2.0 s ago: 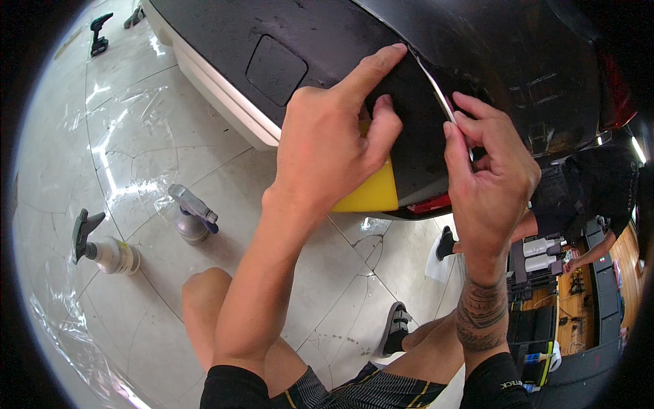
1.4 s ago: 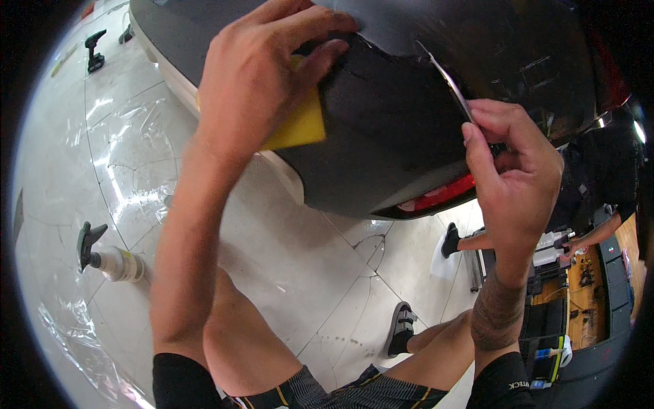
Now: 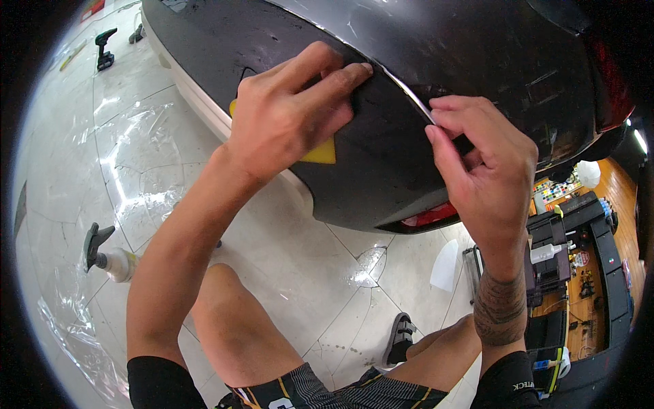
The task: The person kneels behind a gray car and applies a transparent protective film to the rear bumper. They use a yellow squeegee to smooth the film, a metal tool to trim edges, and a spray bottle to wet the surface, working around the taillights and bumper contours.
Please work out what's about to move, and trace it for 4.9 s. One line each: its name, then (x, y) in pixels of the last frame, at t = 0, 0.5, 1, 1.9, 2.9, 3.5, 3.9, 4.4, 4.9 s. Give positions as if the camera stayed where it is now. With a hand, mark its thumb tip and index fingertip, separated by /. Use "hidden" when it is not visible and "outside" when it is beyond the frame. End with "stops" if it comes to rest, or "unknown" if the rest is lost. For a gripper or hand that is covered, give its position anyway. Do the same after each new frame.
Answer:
yellow squeegee: (317, 149) (319, 152) (319, 152) (319, 151) (319, 150) (320, 150) (320, 150) (302, 159) (294, 307)
slim metal trimming knife: (417, 102) (414, 111) (407, 107) (414, 116) (428, 124) (437, 123) (450, 123) (460, 101) (466, 90)
left hand: (336, 100)/(368, 68) (339, 101)/(371, 69) (338, 99)/(366, 71) (334, 98)/(363, 70) (333, 98)/(363, 68) (340, 96)/(365, 72) (341, 96)/(365, 74) (320, 85)/(349, 60) (338, 277)/(346, 269)
right hand: (435, 130)/(441, 120) (431, 135)/(435, 125) (419, 137)/(423, 126) (433, 156)/(438, 147) (446, 157)/(450, 147) (457, 159)/(466, 155) (475, 147)/(476, 142) (494, 118)/(490, 109) (502, 107)/(496, 95)

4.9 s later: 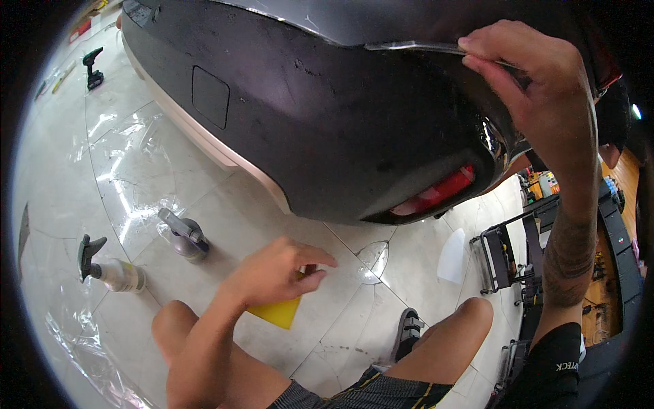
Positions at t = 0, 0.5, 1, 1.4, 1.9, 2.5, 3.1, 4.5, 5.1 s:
yellow squeegee: (276, 310) (265, 294) (269, 294) (270, 292) (270, 292) (269, 293) (273, 292) (269, 286) (275, 286)
slim metal trimming knife: (434, 48) (449, 47) (467, 57) (469, 73) (470, 89) (463, 96) (462, 97) (481, 119) (494, 132)
left hand: (321, 276)/(331, 266) (301, 270)/(308, 257) (303, 265)/(309, 255) (305, 266)/(310, 252) (304, 264)/(310, 250) (301, 263)/(308, 253) (304, 261)/(310, 251) (300, 258)/(307, 247) (304, 262)/(309, 250)
right hand: (481, 61)/(471, 48) (490, 63)/(478, 47) (498, 78)/(488, 63) (492, 92)/(484, 78) (484, 107)/(484, 103) (477, 118)/(481, 108) (474, 118)/(480, 110) (489, 136)/(496, 131) (500, 150)/(506, 143)

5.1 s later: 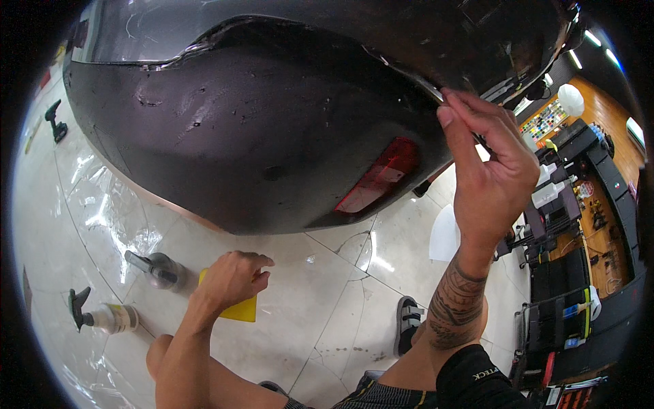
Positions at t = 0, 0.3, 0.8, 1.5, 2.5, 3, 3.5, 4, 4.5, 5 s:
yellow squeegee: (239, 308) (241, 307) (245, 306) (249, 303) stops
slim metal trimming knife: (429, 89) (436, 95) (448, 104) (459, 115) (471, 128) (472, 135) (466, 143) (460, 146) (464, 147) (469, 145)
left hand: (263, 278)/(267, 265) (265, 277)/(269, 264) (269, 276)/(273, 264) (273, 274)/(278, 264) (276, 273)/(281, 263) stops
right hand: (443, 111)/(448, 99) (450, 118)/(456, 108) (464, 126)/(469, 116) (473, 135)/(477, 119) (482, 144)/(484, 134) (482, 151)/(482, 142) (475, 161)/(477, 153) (468, 165)/(474, 157) (474, 167)/(476, 159) (478, 165)/(480, 158)

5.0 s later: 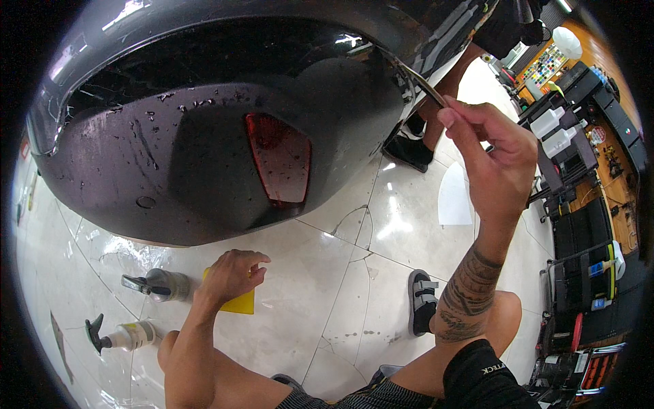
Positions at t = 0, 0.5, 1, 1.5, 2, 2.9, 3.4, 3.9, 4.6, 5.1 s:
slim metal trimming knife: (426, 89) (429, 100) (430, 114) (427, 122) (420, 130) (401, 141) (393, 147) (385, 152) (392, 147) (396, 134)
left hand: (261, 273)/(266, 261) (260, 272)/(264, 263) (261, 273)/(265, 263) (262, 273)/(265, 264) (261, 276)/(263, 267) (263, 281)/(266, 272) stops
right hand: (444, 113)/(447, 104) (443, 120)/(443, 111) (440, 132)/(439, 125) (435, 142)/(435, 135) (427, 147)/(429, 140) (405, 155)/(407, 150) (398, 159)/(400, 155) (390, 164)/(393, 160) (399, 156)/(401, 154) (407, 142)/(408, 138)

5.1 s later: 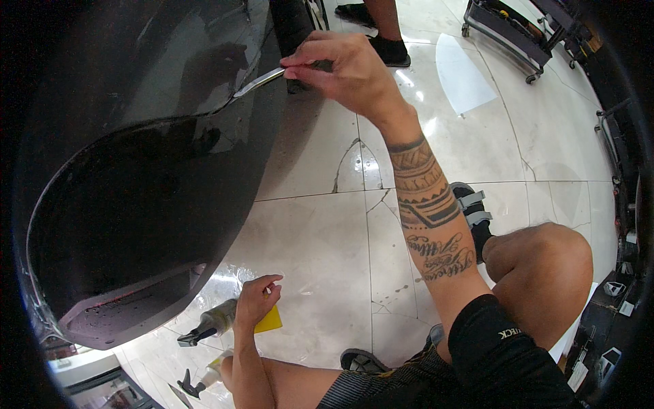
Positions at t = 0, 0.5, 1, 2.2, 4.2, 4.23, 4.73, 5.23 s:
yellow squeegee: (269, 320) (267, 320) (268, 321) (276, 316) outside outside (258, 391) (257, 407)
slim metal trimming knife: (265, 79) (280, 41) (277, 34) (306, 71) (266, 380) (269, 376) (303, 334) (303, 339)
strip of clear film: hidden hidden hidden hidden (113, 295) (117, 295) (147, 300) (146, 312)
left hand: (278, 288)/(279, 278) (277, 290)/(278, 279) (277, 290)/(277, 279) (291, 287)/(293, 275) (181, 386)/(182, 382) (187, 384)/(188, 380) (225, 363)/(228, 360) (223, 383)/(226, 379)
right hand: (287, 74)/(289, 67) (301, 29)/(309, 26) (300, 19)/(301, 14) (275, 91)/(272, 103) (278, 395)/(283, 385) (282, 390)/(288, 380) (315, 350)/(324, 342) (316, 354)/(324, 344)

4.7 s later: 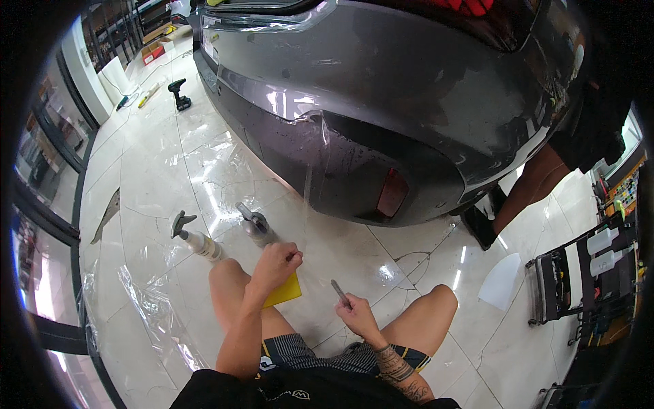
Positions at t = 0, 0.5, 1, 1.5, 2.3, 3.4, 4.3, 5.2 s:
yellow squeegee: (284, 289) (271, 296) (243, 288) (290, 305) (292, 348) (247, 394) hidden hidden
slim metal trimming knife: (340, 293) (332, 296) (367, 247) (370, 94) (318, 287) hidden hidden hidden
strip of clear film: (313, 179) (307, 182) (283, 197) (305, 211) hidden hidden hidden hidden
gray pump spray bottle: (256, 227) (256, 227) (256, 227) (256, 227) (256, 227) (256, 227) (256, 227) (274, 244)
left hand: (298, 256)/(295, 257) (281, 261)/(279, 262) (248, 254)/(245, 257) (300, 276)/(299, 277) (301, 308)/(311, 320) (251, 380)/(260, 386) (250, 380)/(247, 380) (271, 237)/(265, 235)
right hand: (336, 307)/(342, 308) (329, 310)/(335, 310) (363, 264)/(365, 262) (377, 114)/(377, 106) (330, 297)/(329, 291) (399, 326)/(396, 322) outside (291, 290)/(317, 260)

